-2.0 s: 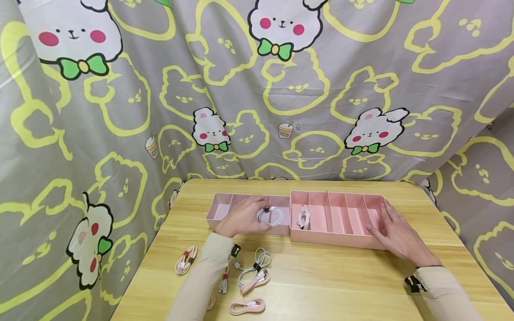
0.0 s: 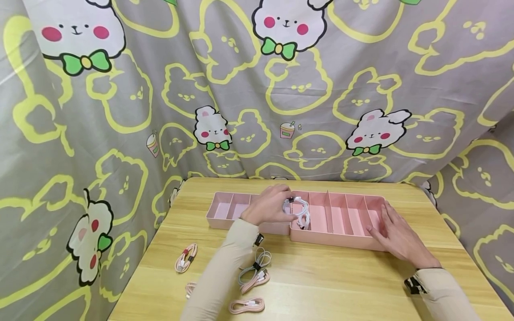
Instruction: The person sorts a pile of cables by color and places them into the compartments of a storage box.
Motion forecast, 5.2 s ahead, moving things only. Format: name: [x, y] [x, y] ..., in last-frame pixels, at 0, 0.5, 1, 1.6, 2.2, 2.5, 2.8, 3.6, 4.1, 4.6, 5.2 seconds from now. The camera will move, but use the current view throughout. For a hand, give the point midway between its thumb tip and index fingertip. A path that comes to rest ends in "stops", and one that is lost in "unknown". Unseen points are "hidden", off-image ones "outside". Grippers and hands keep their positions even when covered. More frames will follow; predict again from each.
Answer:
pale lavender coiled cable: [296, 207] [303, 206] [307, 205] [312, 206] [317, 209] [317, 211] [318, 211] [319, 213] stops
left hand: [298, 209] [307, 207] [310, 207] [313, 209] [318, 211] [319, 213] [319, 214] stops

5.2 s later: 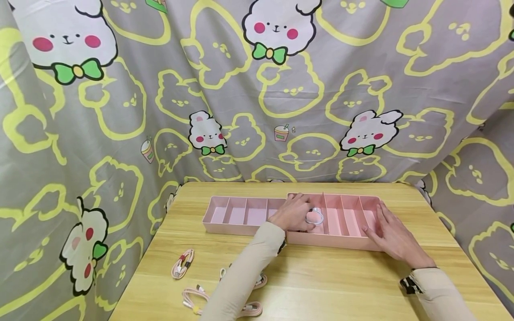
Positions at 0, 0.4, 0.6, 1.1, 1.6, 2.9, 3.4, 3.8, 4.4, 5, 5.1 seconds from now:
pale lavender coiled cable: [315, 217] [310, 220] [313, 227] stops
left hand: [316, 219] [315, 219] [314, 218] [309, 216] [294, 210] [259, 218] [240, 222] [219, 228] [193, 242] [178, 257] [178, 259]

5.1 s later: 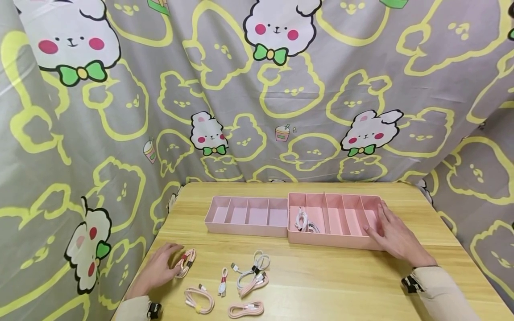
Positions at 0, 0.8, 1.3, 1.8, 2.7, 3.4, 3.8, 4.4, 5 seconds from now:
pink cable with red and black ties: [186, 262] [186, 263] [186, 261] [185, 262] [186, 257] [189, 251] [191, 247] [196, 239] [202, 231]
left hand: [180, 258] [186, 270] [188, 268] [186, 267] [188, 262] [189, 254] [192, 250] [197, 242] [205, 234]

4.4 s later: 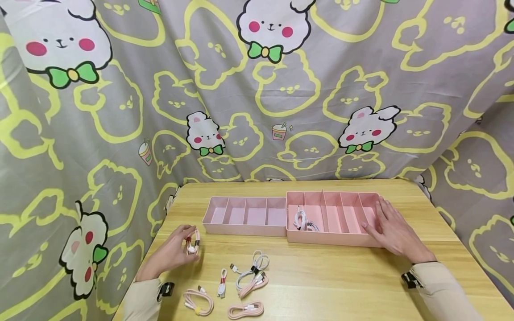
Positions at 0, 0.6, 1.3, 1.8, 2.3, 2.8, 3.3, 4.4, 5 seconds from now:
pink cable with red and black ties: [193, 242] [199, 234] [213, 224] [225, 217] [235, 214] [241, 213] [248, 210] [258, 207] [264, 207]
left hand: [195, 243] [202, 235] [216, 225] [229, 217] [238, 215] [244, 214] [251, 212] [262, 208] [268, 208]

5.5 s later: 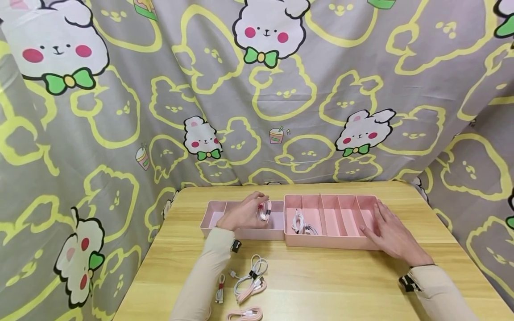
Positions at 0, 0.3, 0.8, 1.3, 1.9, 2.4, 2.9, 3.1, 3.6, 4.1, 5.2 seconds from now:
pink cable with red and black ties: [265, 210] [267, 211] [269, 211] [271, 213] [272, 214] [274, 219] stops
left hand: [270, 212] [271, 212] [273, 212] [275, 214] [277, 216] [278, 218] [275, 218] [272, 217] [259, 219] [247, 224] [223, 246]

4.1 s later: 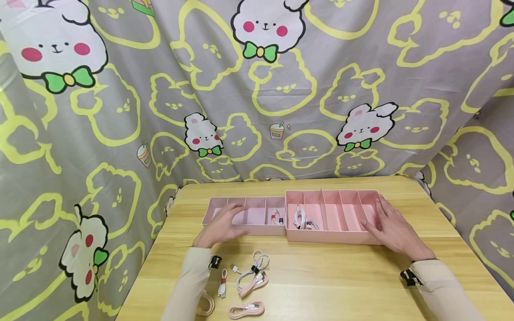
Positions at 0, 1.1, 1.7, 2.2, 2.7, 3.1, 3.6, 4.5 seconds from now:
left hand: [248, 221] [224, 242] [221, 259] [223, 269] [240, 278] [251, 284] [256, 287] [266, 289]

